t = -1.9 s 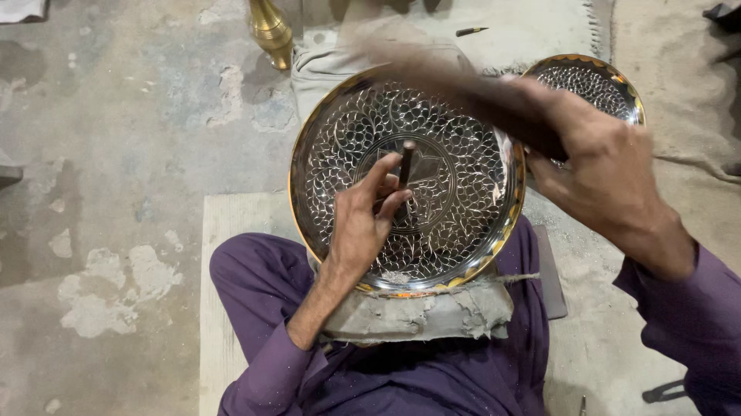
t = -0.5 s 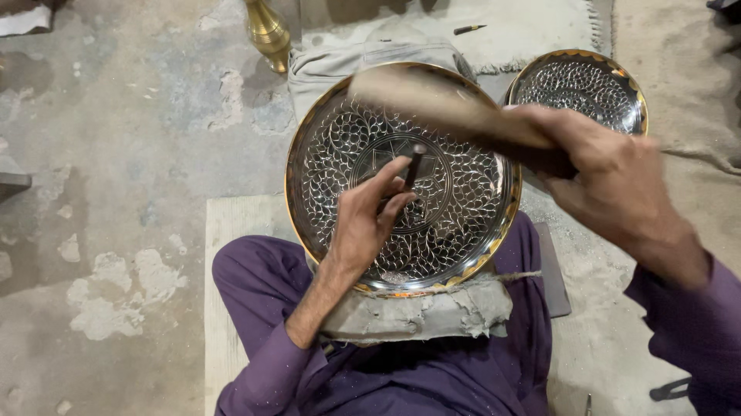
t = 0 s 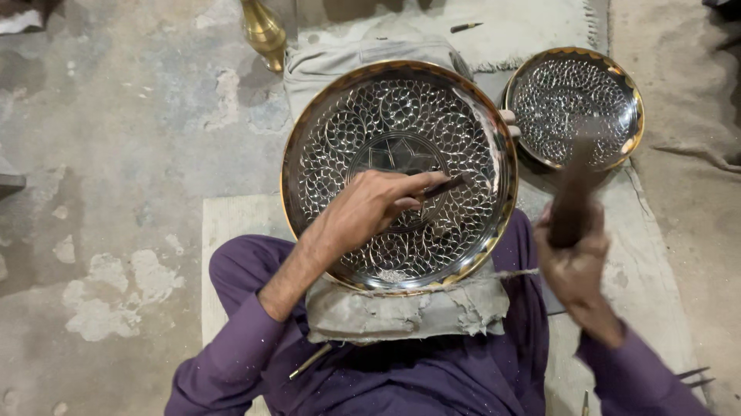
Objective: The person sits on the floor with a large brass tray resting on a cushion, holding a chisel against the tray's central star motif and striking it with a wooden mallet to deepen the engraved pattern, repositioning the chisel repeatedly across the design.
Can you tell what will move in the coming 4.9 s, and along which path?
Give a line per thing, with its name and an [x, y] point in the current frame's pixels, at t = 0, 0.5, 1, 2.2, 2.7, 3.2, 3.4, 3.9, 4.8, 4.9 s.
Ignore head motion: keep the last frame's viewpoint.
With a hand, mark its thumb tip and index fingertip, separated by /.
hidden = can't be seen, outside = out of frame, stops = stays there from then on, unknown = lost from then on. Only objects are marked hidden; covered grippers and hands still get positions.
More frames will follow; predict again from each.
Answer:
dark metal chisel: [433, 191] [446, 193] [455, 213] [411, 171] [404, 169] [411, 177] [420, 189] [429, 196] [401, 175] [395, 176]
wooden mallet stick: [574, 194] [532, 210] [532, 231] [504, 133] [524, 139] [556, 153] [532, 171] [551, 188] [495, 124] [475, 150]
left hand: [405, 200]/[445, 173] [421, 209]/[451, 185] [424, 208]/[459, 204] [410, 188]/[410, 150] [401, 185]/[404, 147] [402, 197]/[418, 159] [409, 206]/[436, 171] [405, 211]/[434, 179] [397, 198]/[395, 161] [392, 196]/[389, 157]
right hand: [540, 220]/[559, 198] [539, 236]/[552, 213] [531, 244]/[536, 223] [554, 161]/[540, 114] [563, 157]/[536, 117] [528, 221]/[552, 175] [531, 233]/[564, 185] [533, 235]/[563, 199] [529, 188]/[529, 120] [536, 183]/[514, 138]

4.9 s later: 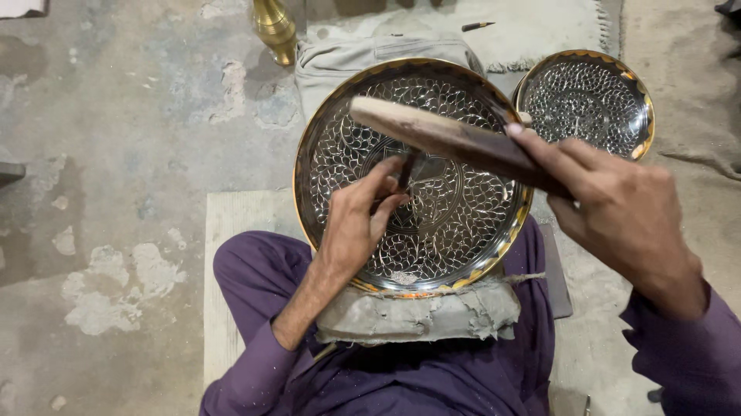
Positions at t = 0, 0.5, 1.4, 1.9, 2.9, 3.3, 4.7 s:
dark metal chisel: [405, 176] [396, 178] [415, 170] [423, 172] [427, 179] [433, 186] [450, 225]
wooden mallet stick: [486, 151] [474, 146] [519, 130] [513, 146] [489, 160] [565, 165] [587, 273]
left hand: [400, 195]/[400, 156] [397, 196]/[390, 158] [415, 192]/[415, 153] [414, 195]/[423, 152] [416, 201]/[428, 159] [417, 206]/[439, 166] [415, 206]/[463, 209]
right hand: [547, 187]/[527, 140] [531, 176]/[504, 129] [546, 198]/[564, 129] [557, 207]/[560, 158] [546, 216]/[541, 170] [545, 214]/[562, 176] [539, 253]/[561, 242]

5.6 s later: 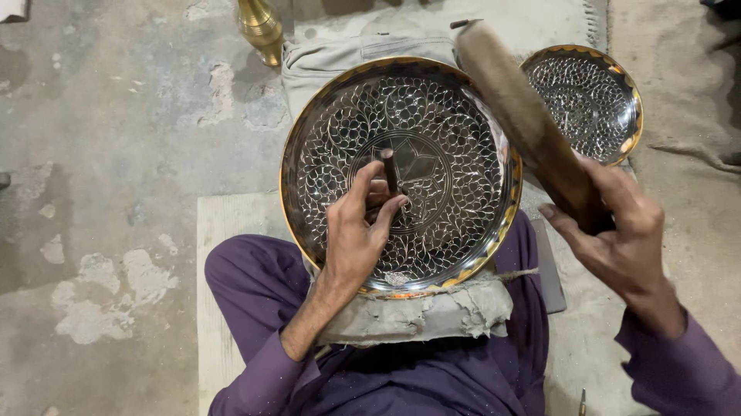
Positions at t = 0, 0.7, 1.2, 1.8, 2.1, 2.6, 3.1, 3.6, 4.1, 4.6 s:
dark metal chisel: [393, 180] [400, 182] [400, 184] [425, 186] [426, 189] [422, 187] [410, 169] [413, 175] [411, 178] [405, 175]
wooden mallet stick: [542, 139] [476, 120] [484, 147] [544, 129] [503, 177] [513, 184] [540, 152] [526, 146] [520, 133] [506, 125]
left hand: [402, 199]/[388, 162] [404, 198]/[393, 163] [404, 200]/[396, 167] [409, 207]/[429, 165] [410, 208]/[430, 171] [411, 209]/[422, 169] [404, 193]/[409, 151] [407, 196]/[413, 156] [407, 198]/[409, 157] [400, 191]/[402, 158]
right hand: [542, 209]/[575, 155] [513, 168]/[503, 92] [526, 173]/[517, 122] [558, 202]/[580, 136] [548, 215]/[535, 161] [558, 219]/[550, 174] [559, 203]/[569, 145] [566, 197]/[554, 141] [543, 192]/[541, 128] [536, 178]/[527, 122]

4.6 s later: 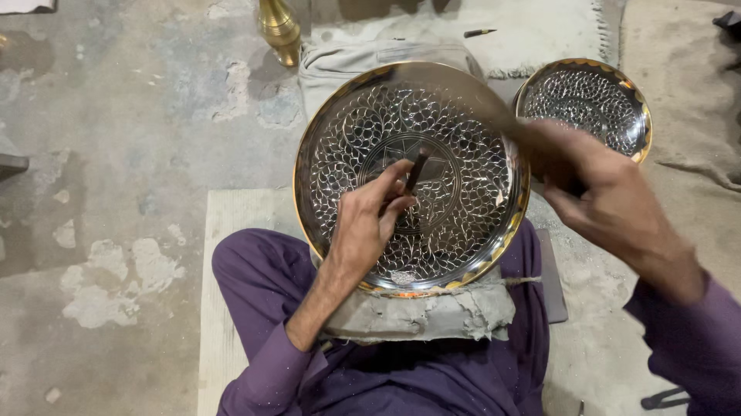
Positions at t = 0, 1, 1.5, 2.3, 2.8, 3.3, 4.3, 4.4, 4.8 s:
dark metal chisel: [412, 178] [380, 197] [398, 177] [412, 179] [392, 184] [384, 190] [412, 184] [412, 184] [424, 191]
wooden mallet stick: [515, 133] [429, 133] [504, 119] [506, 131] [482, 119] [437, 116] [513, 147] [525, 142] [506, 186]
left hand: [406, 193]/[411, 161] [397, 201]/[378, 181] [402, 197]/[397, 154] [409, 202]/[408, 161] [400, 205]/[385, 169] [397, 206]/[373, 174] [408, 207]/[409, 166] [408, 206]/[410, 162] [417, 212]/[428, 169]
right hand: [543, 187]/[536, 131] [505, 154]/[472, 95] [532, 168]/[529, 100] [541, 176]/[529, 127] [523, 160]/[499, 102] [509, 142]/[468, 86] [547, 187]/[547, 134] [547, 190]/[553, 133] [548, 217]/[544, 179]

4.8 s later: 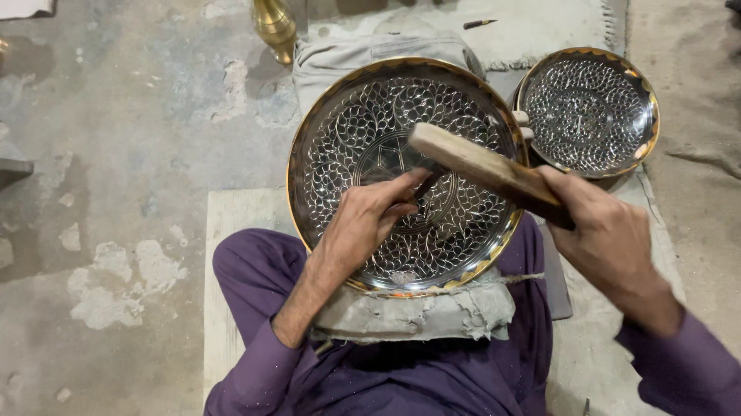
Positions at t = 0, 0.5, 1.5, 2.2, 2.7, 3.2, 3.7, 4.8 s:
dark metal chisel: [423, 188] [435, 198] [420, 187] [406, 186] [411, 183] [424, 187] [386, 175] [329, 198]
wooden mallet stick: [507, 181] [519, 204] [523, 203] [519, 164] [523, 166] [545, 162] [543, 192] [540, 68]
left hand: [416, 210]/[426, 166] [414, 214]/[447, 176] [411, 211]/[430, 173] [407, 202]/[404, 161] [407, 205]/[409, 161] [410, 206]/[429, 164] [385, 196]/[383, 163] [346, 218]/[327, 184]
right hand: [551, 212]/[546, 174] [552, 236]/[553, 209] [564, 239]/[557, 200] [548, 188]/[530, 139] [555, 179]/[528, 138] [564, 193]/[567, 146] [572, 229]/[574, 188] [502, 125]/[525, 91]

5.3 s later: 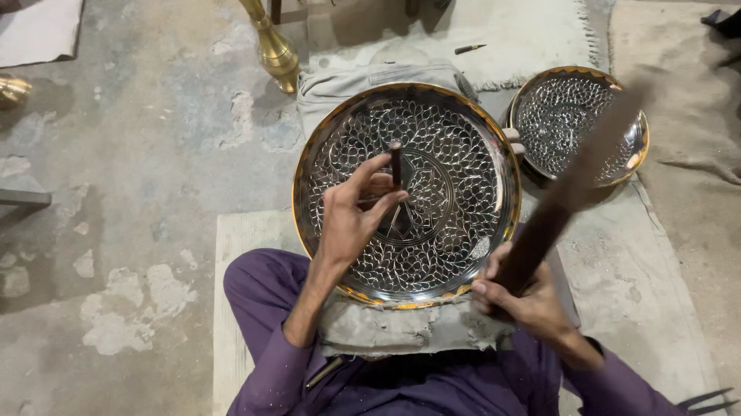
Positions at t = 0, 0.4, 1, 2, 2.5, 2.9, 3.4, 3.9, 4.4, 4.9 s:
dark metal chisel: [397, 172] [411, 175] [411, 179] [390, 185] [407, 177] [409, 178] [434, 188] [454, 218] [413, 180] [421, 187]
wooden mallet stick: [558, 205] [537, 138] [487, 135] [440, 113] [485, 132] [477, 129] [534, 153] [595, 245] [549, 158] [505, 171]
left hand: [402, 194]/[392, 153] [405, 195]/[409, 153] [407, 197]/[409, 159] [401, 201]/[384, 169] [408, 197]/[400, 158] [410, 200]/[406, 164] [418, 209]/[439, 169] [423, 214]/[458, 208] [409, 200]/[412, 159] [414, 205]/[423, 165]
right hand: [480, 287]/[490, 272] [530, 227]/[544, 183] [536, 173]/[532, 121] [511, 150]/[502, 91] [550, 173]/[551, 125] [529, 170]/[534, 125] [547, 208]/[558, 171] [538, 252]/[549, 243] [548, 238]/[579, 191] [560, 214]/[552, 173]

